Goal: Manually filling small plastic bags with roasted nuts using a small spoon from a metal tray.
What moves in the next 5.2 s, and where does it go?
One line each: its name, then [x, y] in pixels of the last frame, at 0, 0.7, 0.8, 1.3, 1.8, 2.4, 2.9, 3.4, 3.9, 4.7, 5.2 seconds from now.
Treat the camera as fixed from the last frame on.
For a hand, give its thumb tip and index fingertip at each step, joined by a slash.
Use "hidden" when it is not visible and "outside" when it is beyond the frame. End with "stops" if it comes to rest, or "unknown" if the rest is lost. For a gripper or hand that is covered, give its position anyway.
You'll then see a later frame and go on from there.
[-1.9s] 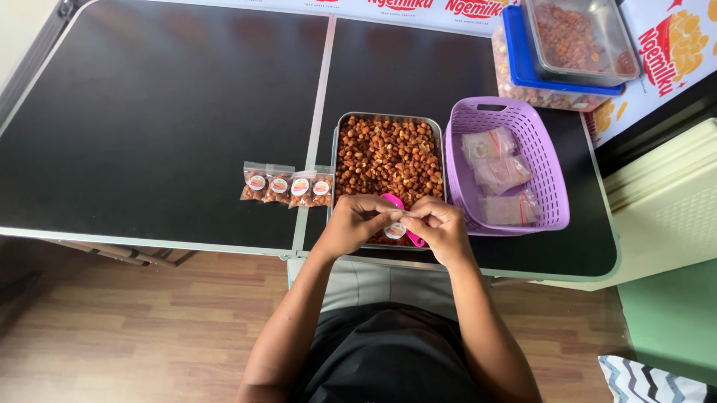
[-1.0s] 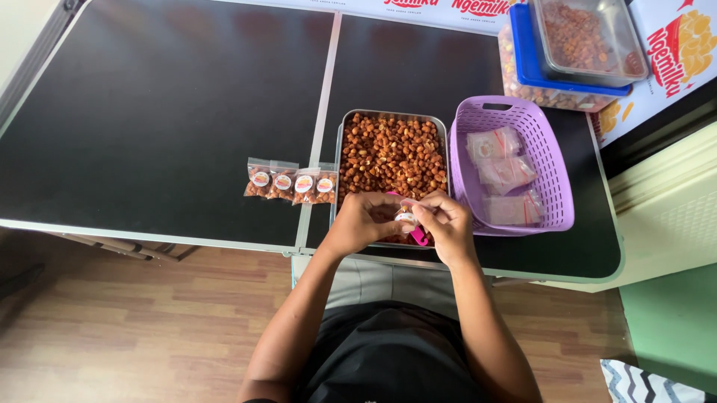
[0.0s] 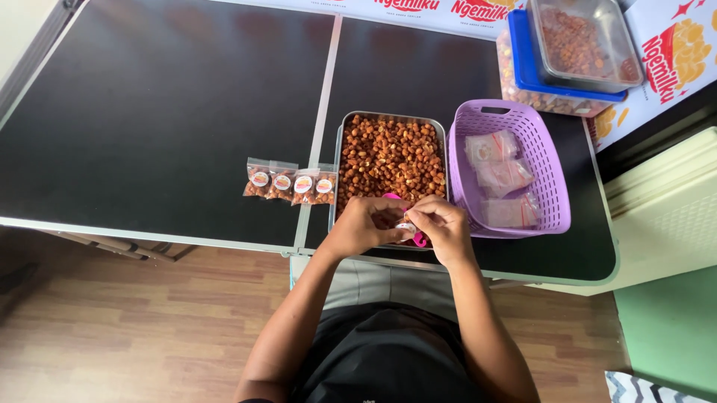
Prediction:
small labeled bag of nuts: [406, 225] [400, 210] [401, 207] [404, 199] [351, 181] [219, 177] [228, 174] [227, 171] [237, 168] stops
left hand: [410, 240]/[409, 210] [406, 219]/[400, 189] [411, 218]/[403, 186] [400, 208]/[397, 185] [355, 191]/[339, 168] [221, 182]/[210, 173] [227, 181]/[218, 173] [228, 174]/[217, 164] [250, 178]/[244, 162] [354, 173]/[356, 156] [395, 171]/[401, 159]
right hand: [408, 213]/[408, 216] [392, 218]/[401, 209] [394, 219]/[403, 209] [404, 214]/[408, 202] [435, 204]/[415, 199] [436, 200]/[410, 200] [450, 198]/[409, 201] [448, 199]/[409, 203] [448, 200]/[409, 204] [476, 191]/[481, 183] [506, 217]/[503, 207]

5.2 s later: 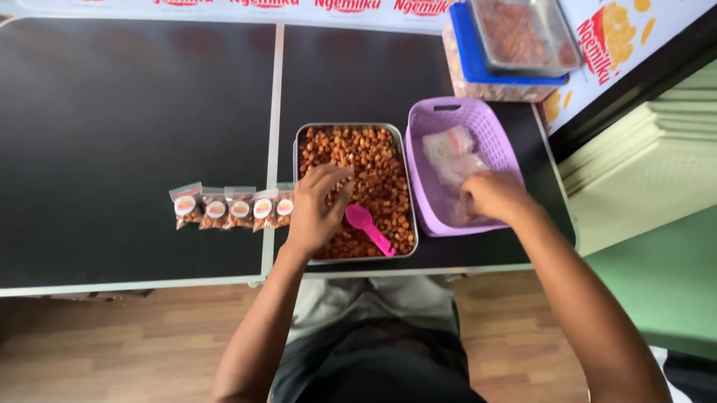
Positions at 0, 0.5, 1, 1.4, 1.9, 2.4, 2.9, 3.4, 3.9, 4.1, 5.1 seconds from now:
small clear zip bag: hidden [479, 178] [373, 202] [358, 195] [357, 199] [354, 219] [364, 218] [369, 226] [361, 227] stops
left hand: [351, 184]/[356, 171] [348, 175]/[351, 169] [377, 224]/[372, 185] [359, 219]/[346, 183] [361, 221]/[339, 175] [372, 248]/[361, 201] [376, 243]/[374, 203] [368, 239]/[371, 212] [375, 253]/[369, 208] [376, 248]/[367, 207] [377, 249]/[372, 210]
right hand: [469, 213]/[466, 203] [487, 180]/[486, 186] [378, 191]/[380, 203] [375, 209]/[376, 199] [363, 233]/[383, 188] [364, 225]/[363, 220] [373, 226]/[373, 233] [374, 226]/[376, 217] [362, 245]/[362, 234] [352, 257]/[352, 221] [359, 238]/[360, 236]

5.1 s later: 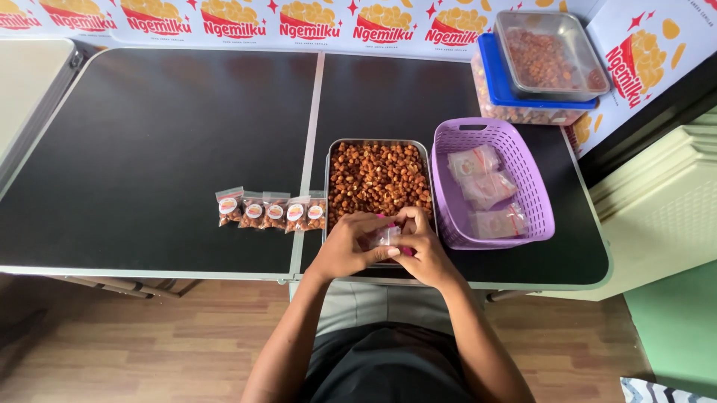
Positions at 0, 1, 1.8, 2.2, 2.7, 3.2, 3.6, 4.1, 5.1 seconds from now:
small clear zip bag: [383, 236] [386, 243] [381, 237] [361, 212] [351, 210] [349, 207] [350, 207] [351, 208] [362, 213]
pink plastic spoon: [403, 247] [403, 247] [403, 247] [385, 236] [388, 217] [399, 192] [390, 192] [368, 218] [402, 224]
left hand: [402, 254]/[398, 218] [401, 263]/[399, 232] [397, 255]/[394, 223] [377, 226]/[366, 195] [367, 214]/[357, 190] [362, 213]/[352, 189] [363, 213]/[352, 190] [368, 213]/[357, 191] [379, 224]/[367, 194]
right hand: [385, 245]/[386, 244] [387, 255]/[383, 242] [391, 246]/[383, 233] [398, 245]/[410, 244] [408, 234]/[415, 236] [413, 211]/[413, 201] [407, 204]/[406, 200] [396, 236]/[388, 232] [432, 218]/[430, 219]

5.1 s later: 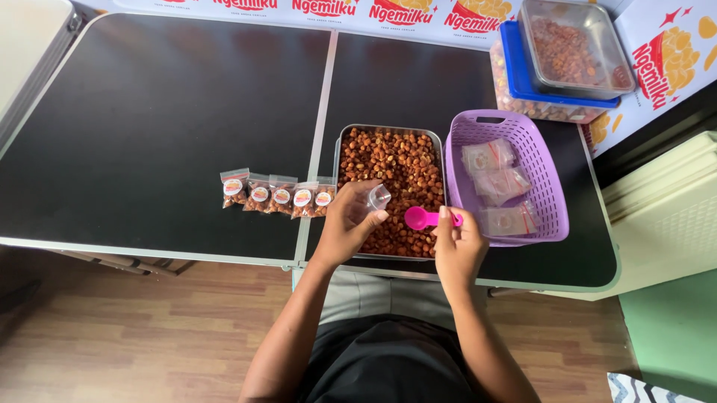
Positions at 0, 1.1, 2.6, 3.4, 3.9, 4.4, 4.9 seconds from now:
pink plastic spoon: [431, 218] [420, 217] [424, 215] [418, 208] [415, 210] [424, 215] [423, 218]
left hand: [391, 214]/[380, 182] [385, 212]/[375, 180] [387, 213]/[378, 184] [398, 224]/[388, 190] [397, 225]/[386, 190] [371, 205]/[377, 189] [384, 212]/[377, 182]
right hand: [444, 210]/[442, 212] [433, 201]/[427, 208] [445, 203]/[439, 207] [429, 203]/[429, 201] [421, 211]/[420, 207] [436, 211]/[436, 210] [431, 218]/[430, 215]

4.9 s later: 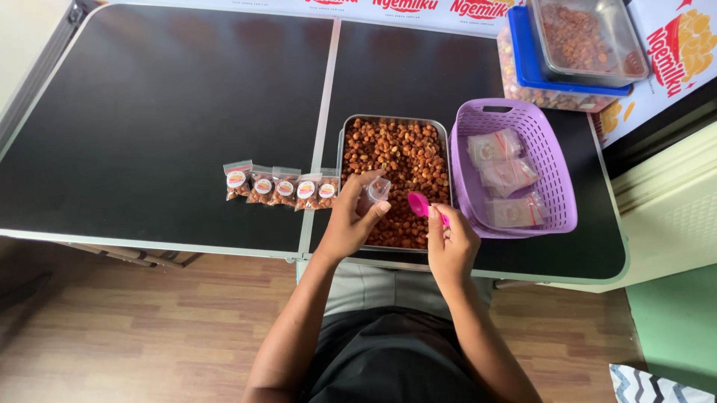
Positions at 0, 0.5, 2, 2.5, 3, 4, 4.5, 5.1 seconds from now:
small clear zip bag: [374, 193] [377, 194] [381, 196] [381, 196] [381, 195] [383, 203] [393, 202] [389, 196]
pink plastic spoon: [427, 209] [422, 204] [425, 205] [424, 203] [445, 193] [414, 198] [440, 191] [423, 195]
left hand: [387, 204]/[381, 173] [389, 207]/[383, 172] [394, 209]/[388, 177] [394, 209]/[387, 175] [395, 208]/[384, 174] [405, 239]/[390, 175] [394, 228]/[394, 178] [394, 219]/[390, 179]
right hand: [435, 210]/[435, 207] [428, 202]/[427, 201] [441, 193]/[434, 198] [442, 190]/[435, 195] [474, 184]/[465, 188] [424, 209]/[420, 201] [459, 200]/[456, 192] [441, 195]/[437, 192]

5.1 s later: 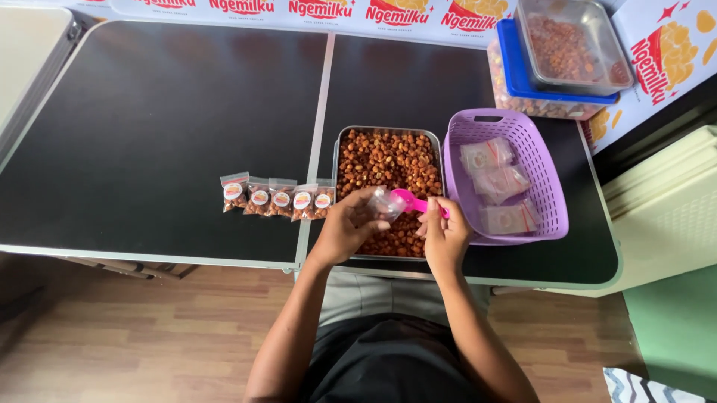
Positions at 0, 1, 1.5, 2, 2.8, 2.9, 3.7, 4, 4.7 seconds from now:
small clear zip bag: [383, 206] [374, 201] [377, 209] [364, 208] [367, 209] [368, 209] [377, 216] stops
left hand: [389, 228]/[384, 189] [378, 209]/[382, 189] [373, 207]/[381, 188] [384, 218]/[372, 195] [386, 213]/[382, 188] [386, 213]/[378, 183] [398, 230]/[388, 199] [382, 214]/[385, 186] [397, 230]/[382, 192]

